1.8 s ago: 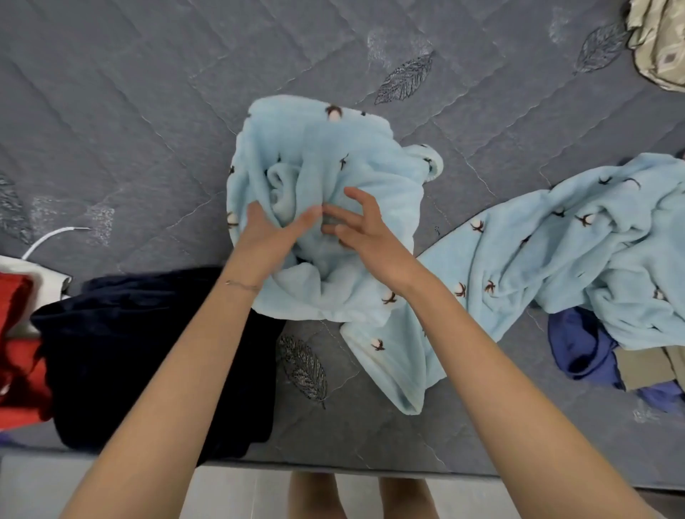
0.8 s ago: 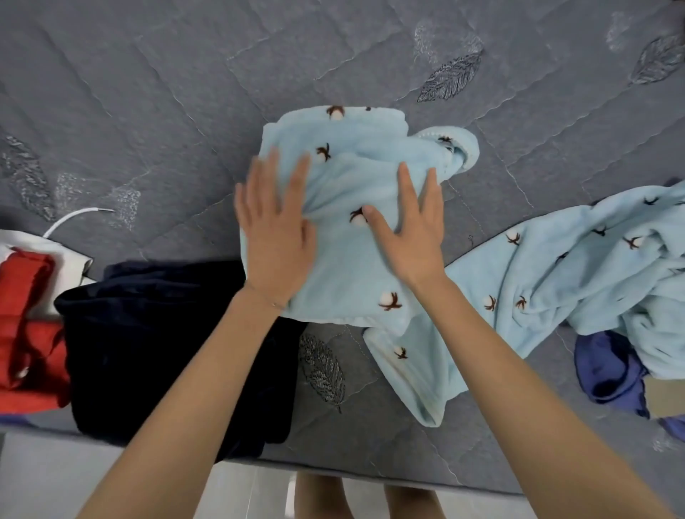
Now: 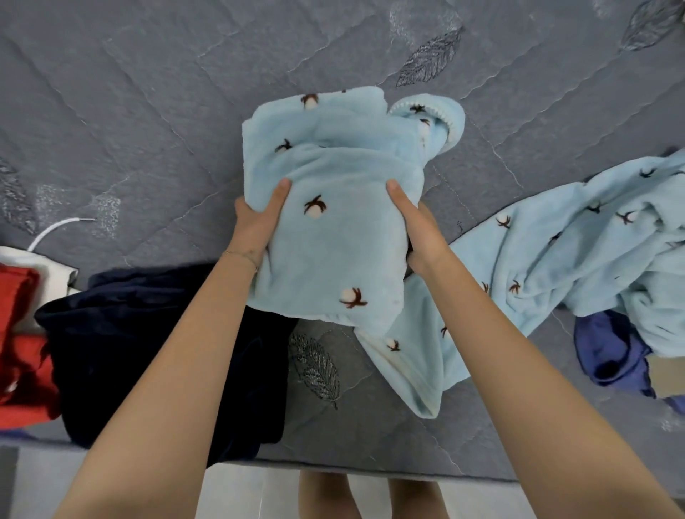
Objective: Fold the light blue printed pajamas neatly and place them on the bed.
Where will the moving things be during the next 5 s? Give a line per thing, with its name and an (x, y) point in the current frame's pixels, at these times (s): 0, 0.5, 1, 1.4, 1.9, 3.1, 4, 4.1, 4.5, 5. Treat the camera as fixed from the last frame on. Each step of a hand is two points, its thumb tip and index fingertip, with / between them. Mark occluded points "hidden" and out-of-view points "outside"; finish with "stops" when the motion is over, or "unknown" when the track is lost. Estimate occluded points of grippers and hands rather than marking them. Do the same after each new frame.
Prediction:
light blue printed pajama top: (337, 205) (377, 234) (367, 232) (368, 238) (354, 303) (161, 349) (127, 344) stops
left hand: (290, 179)/(262, 189) (405, 192)/(389, 138) (324, 229)/(275, 219) (317, 223)/(307, 213) (215, 291)/(224, 266) (39, 336)/(49, 322) outside/(189, 467) outside/(249, 486) outside outside
right hand: (384, 183)/(382, 188) (403, 293)/(395, 287) (420, 218)/(473, 185) (428, 227)/(425, 220) (487, 269)/(456, 257) (181, 372)/(231, 335) outside outside outside outside

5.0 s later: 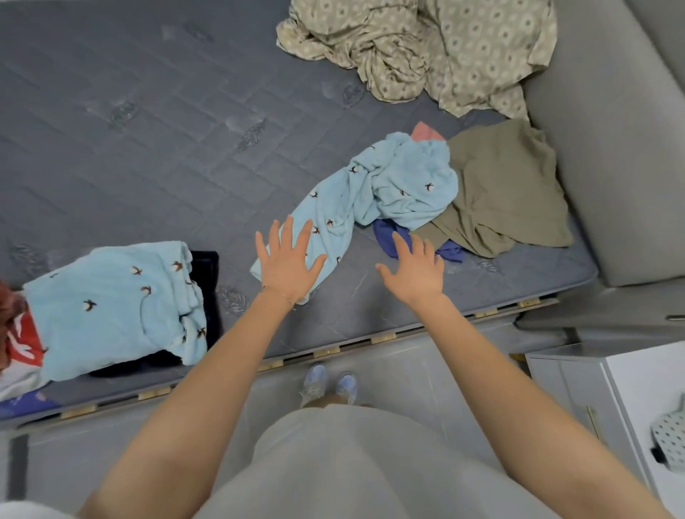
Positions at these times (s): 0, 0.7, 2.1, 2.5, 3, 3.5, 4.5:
light blue printed pajama pants: (369, 187) (369, 187) (376, 175) (404, 177) (365, 172) (262, 195) (292, 239)
left hand: (322, 252)/(306, 220) (378, 201)/(360, 175) (403, 177)/(392, 184) (392, 124)/(385, 144) (342, 83)/(333, 113) (215, 111)/(203, 142) (293, 192)/(271, 148)
right hand: (381, 261)/(400, 231) (427, 216)/(445, 189) (428, 183)/(439, 190) (427, 121)/(442, 141) (382, 74)/(419, 88) (283, 70)/(292, 111) (273, 127)/(276, 144)

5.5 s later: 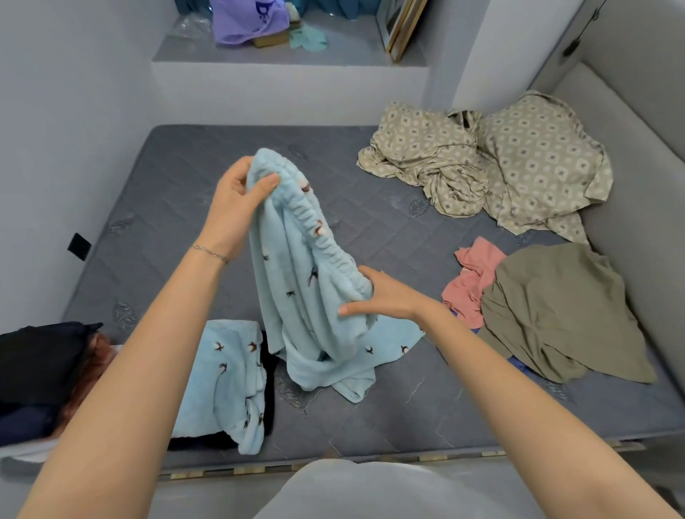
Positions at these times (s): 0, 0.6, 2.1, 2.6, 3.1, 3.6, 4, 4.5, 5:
light blue printed pajama pants: (312, 294) (329, 269) (367, 316) (385, 316) (382, 313) (376, 317) (363, 305) (345, 238) (341, 255)
left hand: (278, 175)/(278, 173) (246, 157)/(239, 156) (289, 266)/(292, 266) (380, 308)/(382, 285) (319, 288)/(317, 295) (332, 295)/(324, 291) (302, 259)/(295, 260) (240, 100)/(211, 91) (204, 115)/(197, 111)
right hand: (336, 311)/(340, 285) (409, 205)/(425, 214) (441, 228)/(452, 230) (424, 245)/(417, 236) (439, 258)/(450, 246) (439, 253)/(452, 261) (426, 254)/(442, 247) (430, 117)/(429, 113) (418, 169)/(404, 179)

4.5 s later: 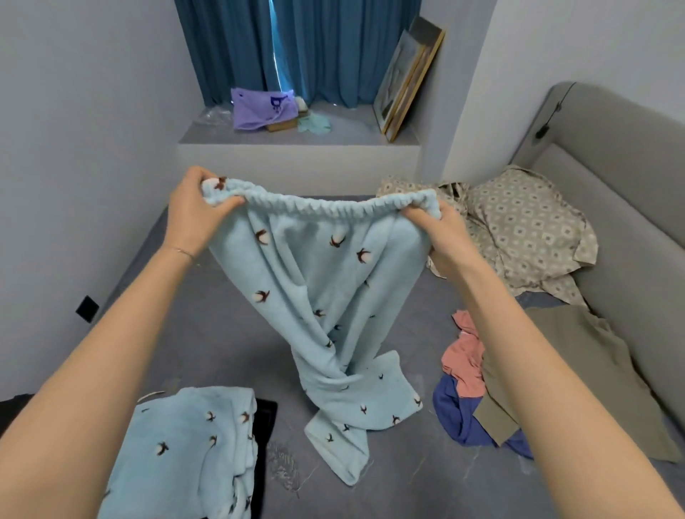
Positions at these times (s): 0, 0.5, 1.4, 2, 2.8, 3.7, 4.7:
light blue printed pajama pants: (332, 310) (328, 327) (320, 360) (337, 352) (334, 345) (347, 335) (336, 336)
left hand: (243, 195)/(220, 188) (213, 205)/(208, 202) (262, 284)/(248, 279) (288, 317)/(311, 312) (274, 285)/(282, 281) (354, 281)/(350, 276) (331, 286)/(335, 275)
right hand: (403, 208)/(402, 204) (393, 251)/(383, 258) (374, 322)/(391, 319) (378, 290)/(375, 286) (391, 317)/(394, 297) (372, 249)/(361, 264) (360, 293)/(350, 288)

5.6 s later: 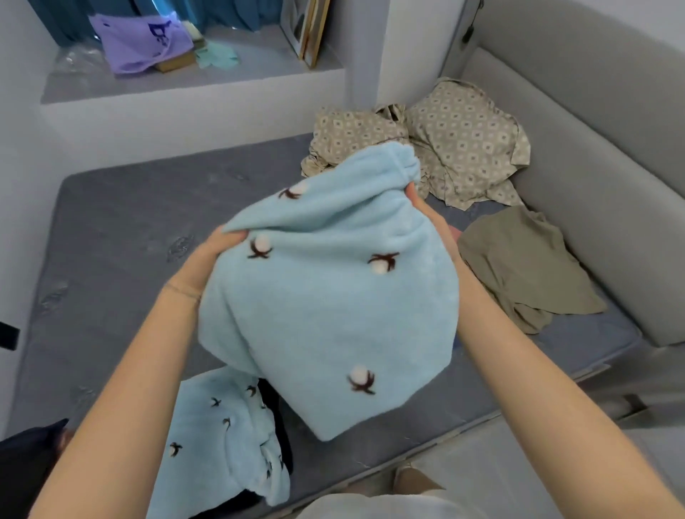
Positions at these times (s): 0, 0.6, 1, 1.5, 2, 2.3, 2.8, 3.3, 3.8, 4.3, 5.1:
light blue printed pajama pants: (337, 300) (398, 291) (441, 284) (426, 296) (401, 296) (404, 298) (398, 301) (402, 300) (412, 302) (409, 304) (400, 301)
left hand: (254, 253)/(274, 234) (382, 246)/(377, 255) (443, 251)/(429, 252) (424, 269)/(413, 258) (380, 309)/(364, 298) (363, 341)/(347, 327) (346, 348)/(343, 349) (368, 346)/(358, 336) (428, 355)/(427, 360) (340, 351)/(330, 347) (316, 331)/(320, 332)
right hand: (411, 193)/(392, 201) (458, 230)/(453, 232) (491, 240)/(493, 248) (468, 263)/(482, 249) (405, 299)/(410, 281) (368, 334)/(370, 318) (359, 349)/(363, 345) (386, 324)/(395, 330) (420, 323)/(436, 328) (379, 336)/(377, 323) (356, 314)/(359, 317)

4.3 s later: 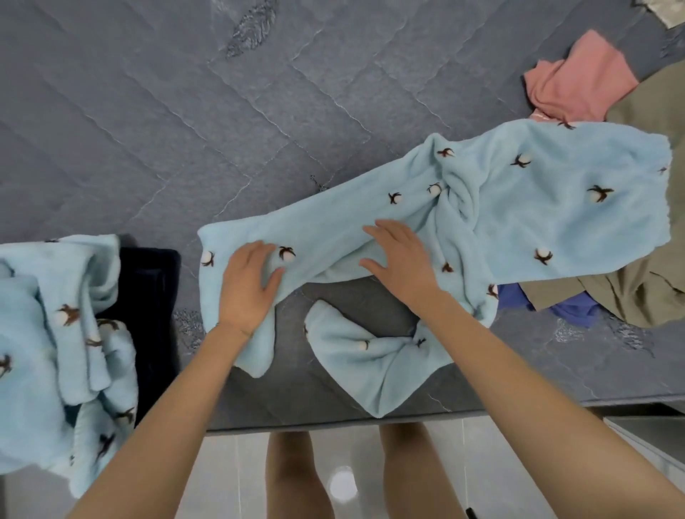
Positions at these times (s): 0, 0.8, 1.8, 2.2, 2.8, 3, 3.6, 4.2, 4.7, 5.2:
light blue printed pajama pants: (444, 219) (427, 212) (437, 192) (439, 186) (439, 190) (439, 183) (416, 194) (389, 193) (361, 205) (340, 189)
left hand: (283, 269)/(271, 252) (242, 222)/(250, 225) (256, 174)/(257, 193) (263, 156)/(266, 155) (259, 167)/(262, 173) (261, 154)/(259, 167) (226, 189)/(223, 197) (196, 181)/(194, 181) (202, 217)/(183, 192) (139, 177)/(123, 181)
right hand: (363, 261)/(370, 233) (335, 207)/(339, 214) (357, 176)/(355, 173) (365, 138)/(364, 144) (346, 152)/(355, 157) (349, 129)/(358, 133) (254, 179)/(259, 174) (249, 147)/(256, 151) (211, 149)/(220, 157) (224, 120)/(233, 134)

